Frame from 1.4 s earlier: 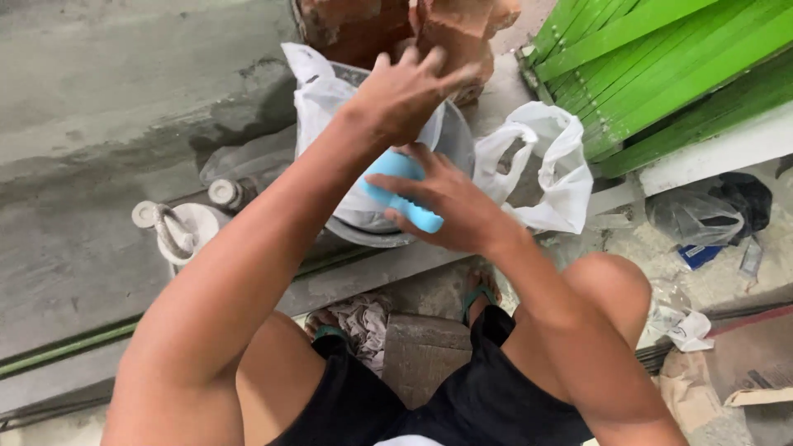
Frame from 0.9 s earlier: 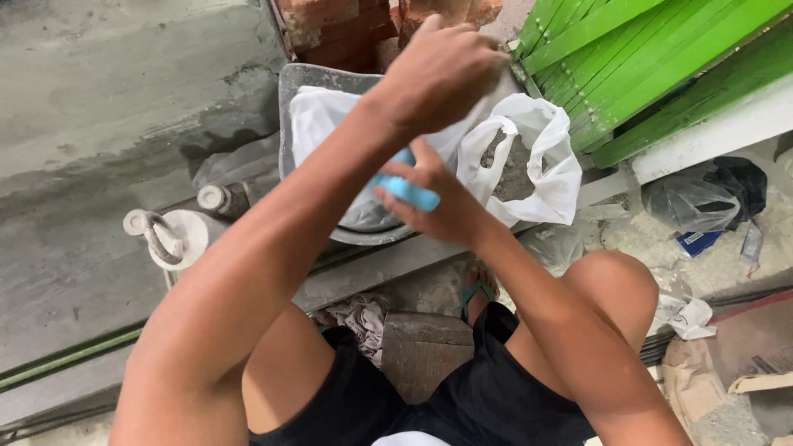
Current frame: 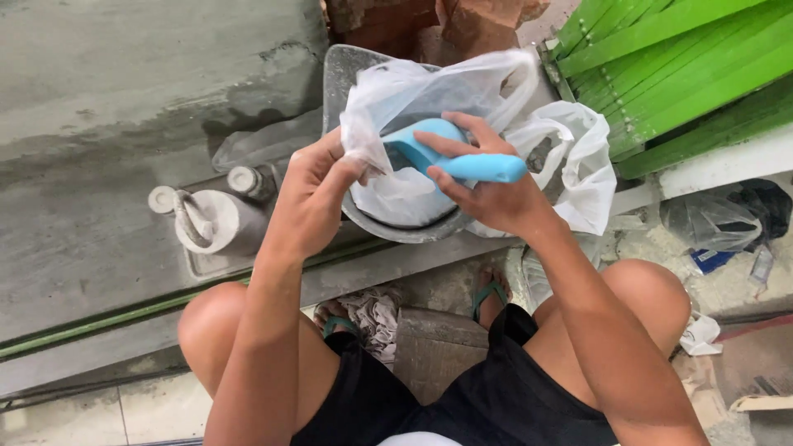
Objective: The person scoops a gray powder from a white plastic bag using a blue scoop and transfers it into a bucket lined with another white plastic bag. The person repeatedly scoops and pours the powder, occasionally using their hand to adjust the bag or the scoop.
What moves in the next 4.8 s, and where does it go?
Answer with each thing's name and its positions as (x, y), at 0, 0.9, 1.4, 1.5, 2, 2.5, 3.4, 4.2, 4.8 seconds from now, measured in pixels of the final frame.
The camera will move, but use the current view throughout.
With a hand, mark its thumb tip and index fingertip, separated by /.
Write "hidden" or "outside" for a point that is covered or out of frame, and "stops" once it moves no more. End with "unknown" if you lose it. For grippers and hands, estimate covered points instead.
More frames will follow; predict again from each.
blue plastic scoop: (440, 149) (443, 148) (458, 143) (472, 137) (636, 122) (681, 167) (679, 122) (495, 130) (429, 179)
translucent white plastic bag of gray powder: (409, 130) (404, 136) (398, 159) (397, 161) (414, 133) (414, 133) (414, 133) (395, 147) (404, 132)
left hand: (361, 153)/(381, 168) (381, 154)/(392, 184) (356, 121)/(365, 164) (348, 114)/(357, 159) (370, 84)/(353, 58) (574, 212)/(589, 147) (581, 184)/(586, 148) (379, 140)/(389, 153) (366, 147)/(383, 98)
right hand: (433, 172)/(419, 137) (452, 142)/(445, 119) (502, 129)/(491, 107) (530, 121)/(511, 97) (750, 149)/(678, 115) (749, 173)/(735, 150) (687, 121)/(720, 77) (508, 148)/(512, 88) (407, 205)/(397, 184)

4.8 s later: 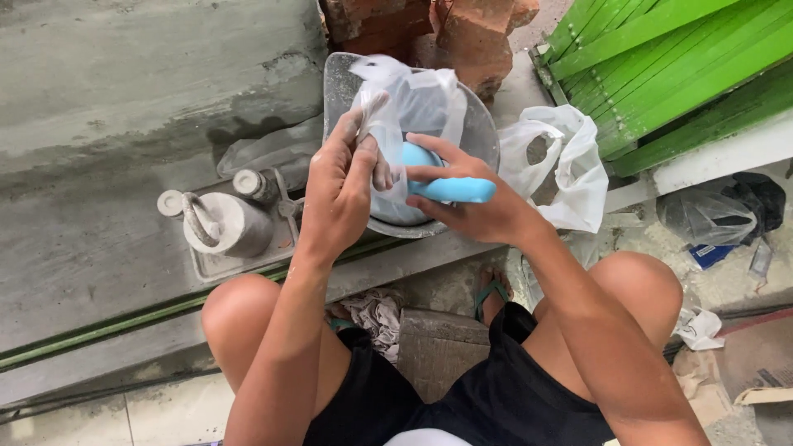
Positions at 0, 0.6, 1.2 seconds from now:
blue plastic scoop: (428, 173) (437, 147) (444, 148)
left hand: (368, 143)/(382, 96) (367, 141)/(368, 97) (393, 149)/(389, 164)
right hand: (408, 199)/(398, 179) (430, 148)/(423, 120) (434, 157)/(420, 130)

